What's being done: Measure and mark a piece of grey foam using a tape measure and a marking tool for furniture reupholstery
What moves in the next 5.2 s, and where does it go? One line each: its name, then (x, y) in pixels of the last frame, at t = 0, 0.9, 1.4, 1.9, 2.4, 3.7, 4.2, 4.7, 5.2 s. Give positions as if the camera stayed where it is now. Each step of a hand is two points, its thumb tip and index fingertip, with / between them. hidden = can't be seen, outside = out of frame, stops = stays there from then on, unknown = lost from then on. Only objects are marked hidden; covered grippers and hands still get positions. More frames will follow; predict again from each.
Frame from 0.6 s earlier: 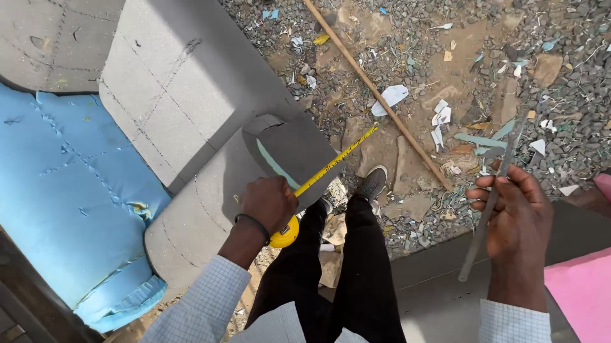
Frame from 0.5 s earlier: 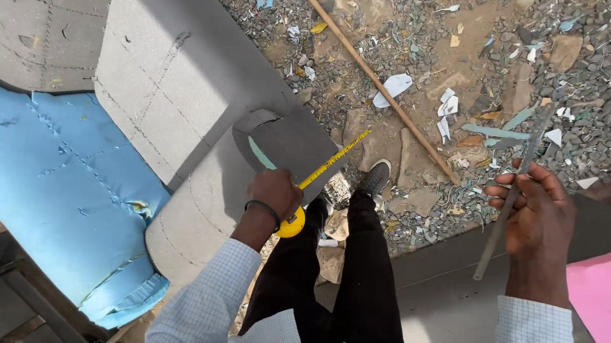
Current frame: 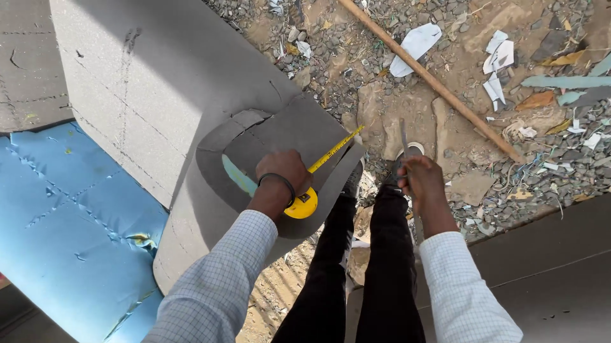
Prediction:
yellow tape measure: (302, 203) (310, 199) (308, 209) (314, 211) (314, 211) (307, 218) (309, 218) (305, 219) (304, 219)
long thin metal blade: (411, 186) (381, 156) (371, 133) hidden hidden (340, 125) (391, 131) (397, 214) (394, 213)
left hand: (302, 169)/(293, 172) (311, 173)/(300, 174) (311, 178)/(301, 181) (309, 184)/(303, 186) (308, 185)/(303, 189) (305, 187)/(299, 189) (311, 186)/(300, 184) (303, 188)/(299, 193) (306, 191)/(302, 194)
right hand: (406, 160)/(403, 158) (380, 155)/(380, 153) (361, 132)/(362, 136) (334, 124)/(338, 134) (332, 125)/(344, 136) (332, 125)/(342, 125) (387, 133)/(387, 136) (370, 200)/(356, 185) (362, 204)/(349, 195)

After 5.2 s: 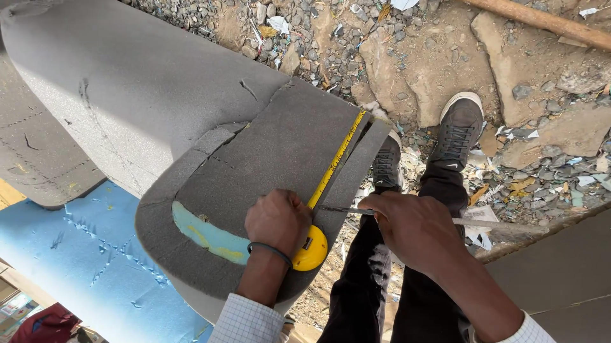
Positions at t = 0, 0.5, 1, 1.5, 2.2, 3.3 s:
long thin metal blade: (434, 220) (331, 183) (325, 186) (326, 188) (436, 216) (453, 209)
right hand: (382, 216)/(361, 205) (320, 196)/(315, 177) (312, 194)/(305, 181) (314, 194)/(305, 180) (375, 219)/(354, 209) (389, 218)/(371, 216)

